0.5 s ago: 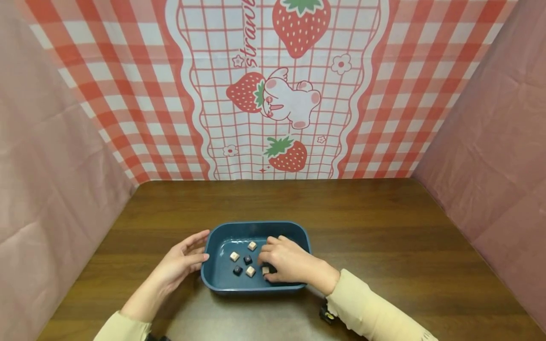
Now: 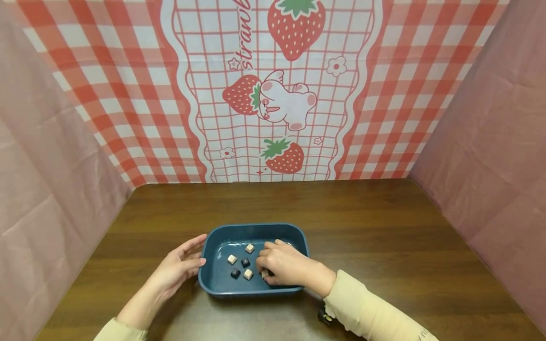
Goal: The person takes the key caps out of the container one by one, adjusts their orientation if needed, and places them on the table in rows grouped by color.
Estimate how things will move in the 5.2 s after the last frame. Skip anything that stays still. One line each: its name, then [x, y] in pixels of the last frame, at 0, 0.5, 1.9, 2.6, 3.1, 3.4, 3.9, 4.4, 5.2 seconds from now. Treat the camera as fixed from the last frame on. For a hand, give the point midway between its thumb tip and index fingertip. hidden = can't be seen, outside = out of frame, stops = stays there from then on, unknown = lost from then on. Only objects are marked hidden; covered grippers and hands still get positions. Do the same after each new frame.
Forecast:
white keycap: [264, 273] [271, 263] [311, 213] stops
right hand: [269, 271] [274, 261] [316, 213] [319, 210] [319, 211] [319, 207] [314, 205] [301, 217] [279, 249]

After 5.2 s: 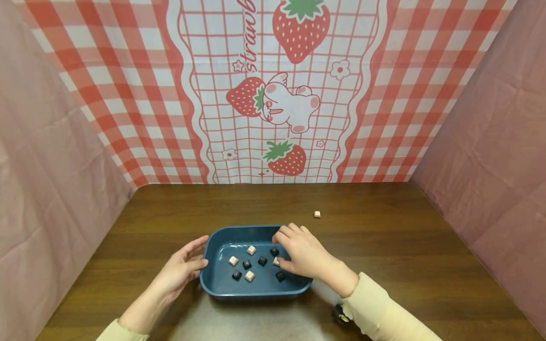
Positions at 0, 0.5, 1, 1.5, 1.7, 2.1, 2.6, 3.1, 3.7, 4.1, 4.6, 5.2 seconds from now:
white keycap: [276, 261] [277, 261] [276, 260] [276, 257] [278, 251] [286, 236] [307, 215] [322, 208] [329, 212] stops
right hand: [281, 251] [279, 256] [279, 258] [280, 255] [282, 250] [291, 235] [313, 215] [327, 209] [333, 212] [333, 213] [332, 212] [324, 208]

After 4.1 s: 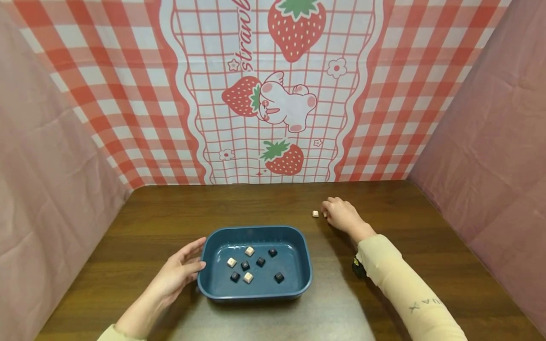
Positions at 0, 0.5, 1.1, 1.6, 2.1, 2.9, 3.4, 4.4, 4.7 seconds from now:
white keycap: [247, 278] [247, 278] [247, 278] [247, 278] [247, 278] [247, 278] [247, 278] [252, 276] [258, 270]
right hand: [332, 213] [330, 212] [322, 208] [307, 213] [286, 230] [257, 266] [250, 276] [257, 274] [262, 269]

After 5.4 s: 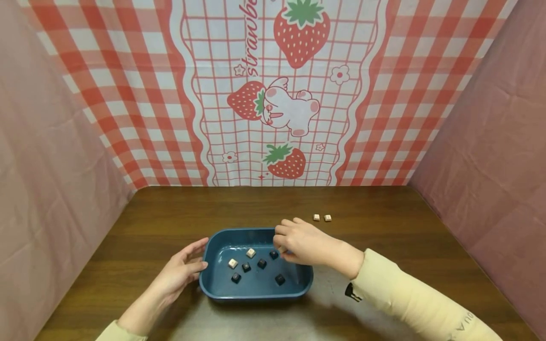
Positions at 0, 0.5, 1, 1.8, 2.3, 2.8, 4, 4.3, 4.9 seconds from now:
white keycap: [282, 249] [301, 231] [317, 219] [339, 204] [339, 212] [337, 216] stops
right hand: [286, 252] [305, 232] [323, 214] [343, 204] [344, 211] [342, 216] [339, 208] [334, 204] [318, 202]

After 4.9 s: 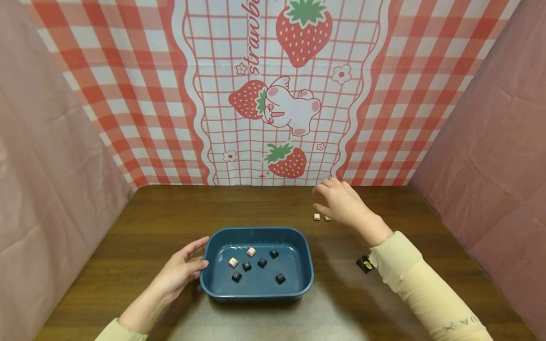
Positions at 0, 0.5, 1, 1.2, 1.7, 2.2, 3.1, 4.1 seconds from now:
right hand: [319, 201] [298, 209] [277, 223] [270, 231] [258, 246] [256, 252] [257, 252] [264, 246]

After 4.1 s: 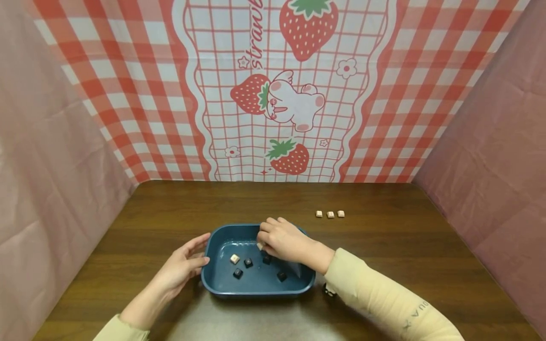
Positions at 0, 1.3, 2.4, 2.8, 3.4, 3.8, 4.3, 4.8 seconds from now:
white keycap: [260, 245] [305, 217] [347, 203] [353, 205] [353, 211] stops
right hand: [266, 244] [311, 215] [351, 203] [357, 204] [357, 212] [358, 212] [358, 209] [349, 205]

